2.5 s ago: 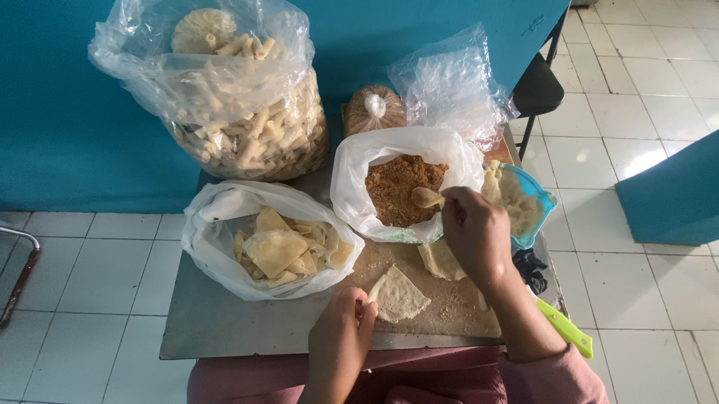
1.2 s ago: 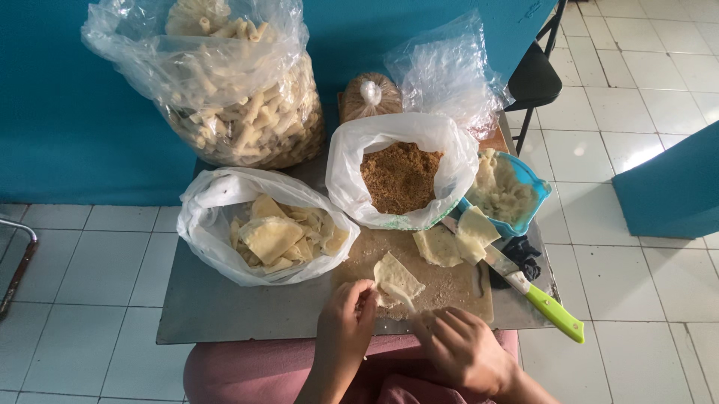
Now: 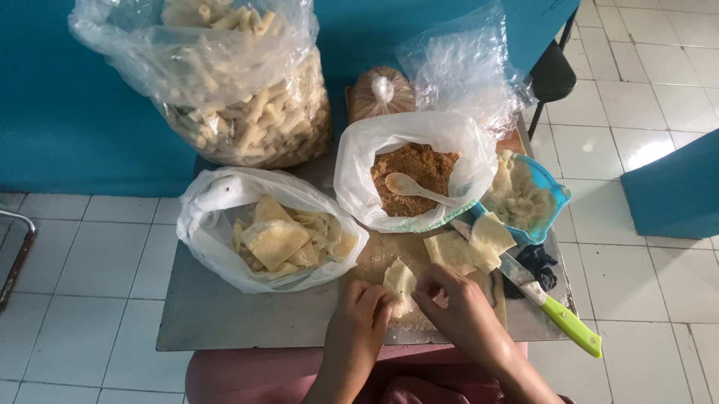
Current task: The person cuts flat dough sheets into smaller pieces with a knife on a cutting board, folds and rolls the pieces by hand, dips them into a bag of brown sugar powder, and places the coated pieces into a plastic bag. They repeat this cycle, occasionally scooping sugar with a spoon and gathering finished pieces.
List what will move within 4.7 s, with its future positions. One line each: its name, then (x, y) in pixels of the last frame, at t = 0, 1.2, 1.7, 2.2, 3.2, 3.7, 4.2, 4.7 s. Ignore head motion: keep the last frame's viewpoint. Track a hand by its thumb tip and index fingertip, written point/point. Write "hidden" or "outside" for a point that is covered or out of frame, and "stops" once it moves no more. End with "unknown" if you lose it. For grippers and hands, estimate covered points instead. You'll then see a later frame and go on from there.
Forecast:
thin dough wrapper: (399, 286) (395, 281) (396, 276) (394, 276) (394, 272) (392, 269) (393, 262) (388, 261)
left hand: (389, 305)/(386, 291) (385, 315)/(389, 298) (391, 293)/(385, 283) (382, 296)/(380, 288) (377, 288)/(382, 278) (375, 298)/(381, 280) (375, 301)/(377, 272) (356, 278)/(371, 241)
right hand: (418, 296)/(422, 289) (412, 304)/(411, 293) (403, 297)/(407, 292) (406, 302)/(402, 291) (400, 298)/(397, 280) (403, 298)/(399, 272) (412, 300)/(405, 259) (409, 280)/(402, 249)

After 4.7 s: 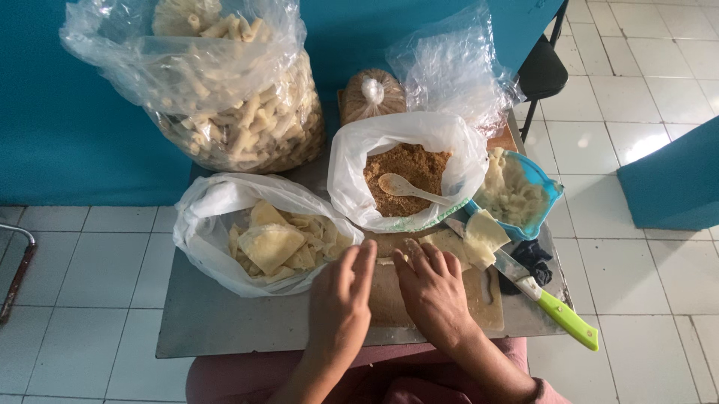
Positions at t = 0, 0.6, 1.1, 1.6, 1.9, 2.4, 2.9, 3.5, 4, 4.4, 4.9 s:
thin dough wrapper: (385, 261) (351, 243) hidden hidden hidden hidden hidden hidden hidden hidden hidden
thin dough wrapper: hidden hidden hidden (259, 237) (266, 239) (276, 240) (355, 260) (400, 272) (395, 286) (408, 287) (399, 285)
left hand: (354, 279)/(367, 242) (264, 266)/(257, 243) (258, 270)/(246, 250) (237, 262)/(228, 249) (257, 259)/(248, 252) (265, 255)/(261, 250) (333, 283)/(324, 264) (305, 266)/(294, 231) (383, 283)/(394, 271) (399, 289)/(399, 259) (379, 296)/(375, 263)
right hand: (407, 280)/(398, 249) (342, 243)/(338, 230) (268, 96)/(260, 72) (280, 266)/(273, 256) (285, 238)/(285, 233) (295, 226)/(293, 228) (362, 247)/(359, 245) (423, 257)/(416, 259) (415, 283)/(413, 267) (507, 251)/(499, 242) (509, 208)/(499, 204)

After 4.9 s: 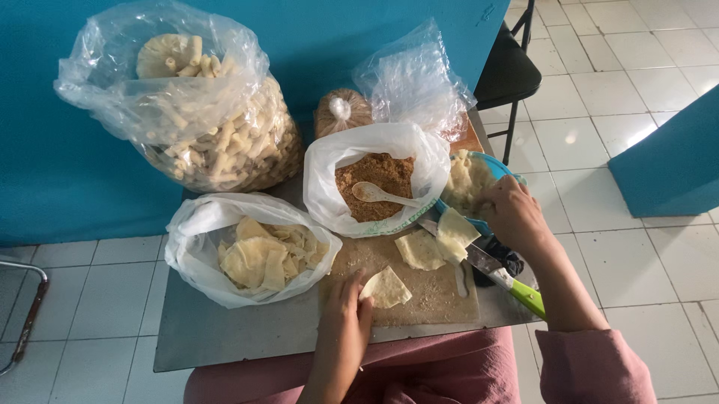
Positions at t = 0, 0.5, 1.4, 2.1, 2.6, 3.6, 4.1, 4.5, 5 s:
translucent plastic spoon: (380, 194) (380, 194) (380, 194) (371, 195) (404, 192) (407, 288) (395, 295) (404, 282) (381, 184)
left hand: (367, 300)/(361, 269) (362, 302)/(356, 280) (378, 285)/(374, 285) (365, 298)/(362, 294) (364, 300)/(362, 296) (361, 301)/(358, 296) (367, 299)/(365, 293) (365, 300)/(367, 292) (372, 300)/(366, 293)
right hand: (488, 207)/(479, 204) (408, 283)/(392, 273) (434, 233)/(433, 216) (398, 204)/(402, 198) (429, 190)/(426, 183) (442, 285)/(435, 279) (433, 300)/(422, 291) (441, 275)/(435, 273) (402, 196)/(414, 174)

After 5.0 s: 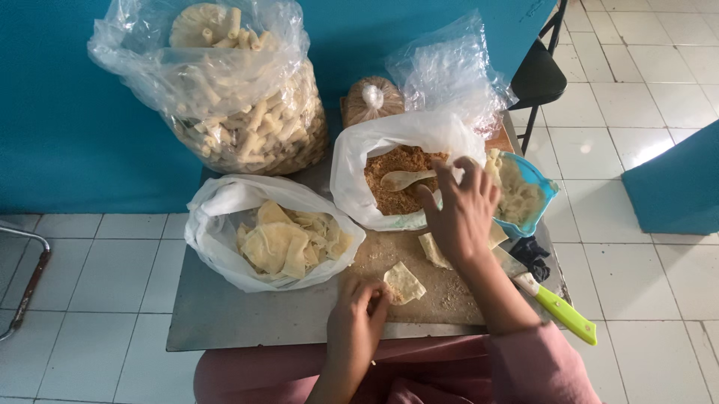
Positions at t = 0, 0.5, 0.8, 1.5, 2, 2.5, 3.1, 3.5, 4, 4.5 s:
thin dough wrapper: (402, 284) (399, 283) (398, 284) (396, 284) (396, 282) (398, 276) (396, 279) (397, 277) (399, 275) (401, 268)
left hand: (388, 295)/(382, 288) (392, 299)/(387, 291) (391, 299)/(385, 291) (390, 315)/(386, 300) (380, 307)/(381, 299) (387, 289)/(383, 279) (384, 289)/(378, 283) (378, 286)/(384, 275) (380, 303)/(381, 269) (375, 285)/(384, 238)
right hand: (425, 192)/(440, 171) (416, 284)/(419, 279) (410, 286)/(416, 274) (411, 310)/(407, 294) (405, 305)/(407, 297) (404, 292)/(410, 289) (405, 297)/(404, 289) (405, 294)/(407, 283) (414, 315)/(406, 274) (426, 292)/(420, 244)

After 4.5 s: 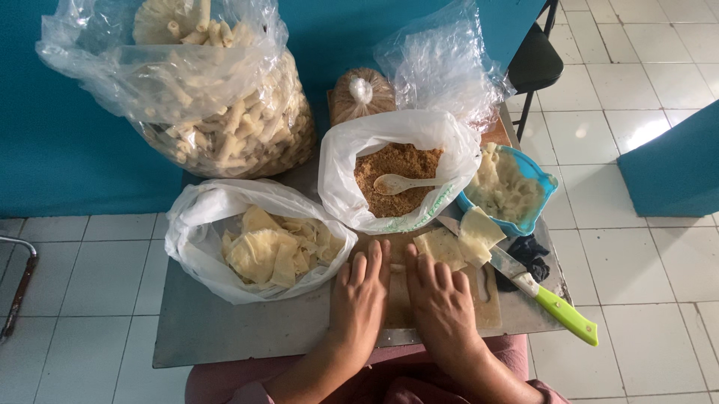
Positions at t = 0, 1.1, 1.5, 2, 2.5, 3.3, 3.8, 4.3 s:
thin dough wrapper: hidden hidden (270, 244) (368, 270) (394, 298) (394, 287) (407, 288) (395, 297)
left hand: (370, 287)/(378, 238) (235, 251)/(219, 230) (248, 250)/(238, 236) (355, 278)/(354, 269) (379, 305)/(379, 304) (368, 294)/(359, 277) (396, 296)/(390, 285) (376, 295)/(368, 278)

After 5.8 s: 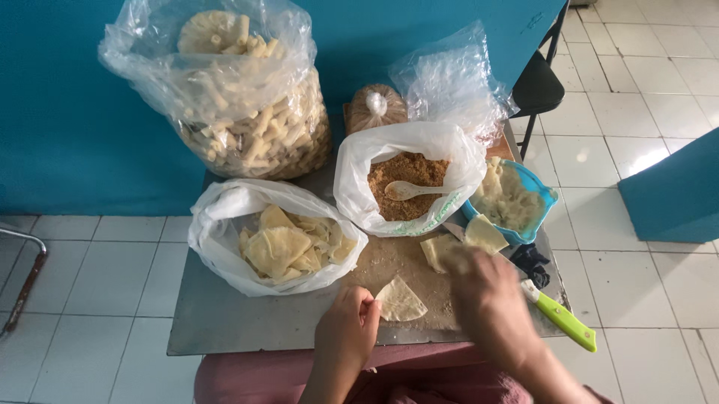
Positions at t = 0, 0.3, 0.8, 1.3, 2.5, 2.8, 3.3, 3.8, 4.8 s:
translucent plastic spoon: (413, 190) (413, 190) (430, 193) (432, 198) (412, 310) (427, 220) (421, 192) stops
left hand: (377, 302)/(369, 304) (379, 305)/(368, 306) (382, 308)/(372, 308) (379, 307)/(370, 308) (386, 309)/(382, 302) (389, 311)/(388, 306) (391, 316)/(389, 309) (390, 313)/(387, 304) (390, 328)/(391, 310)
right hand: (461, 286)/(447, 266) (439, 202)/(441, 190) (450, 196)/(445, 190) (457, 198)/(451, 195) (443, 360)/(425, 328) (451, 245)/(445, 231) (427, 281)/(431, 275) (423, 301)/(418, 290) (414, 342)/(403, 316)

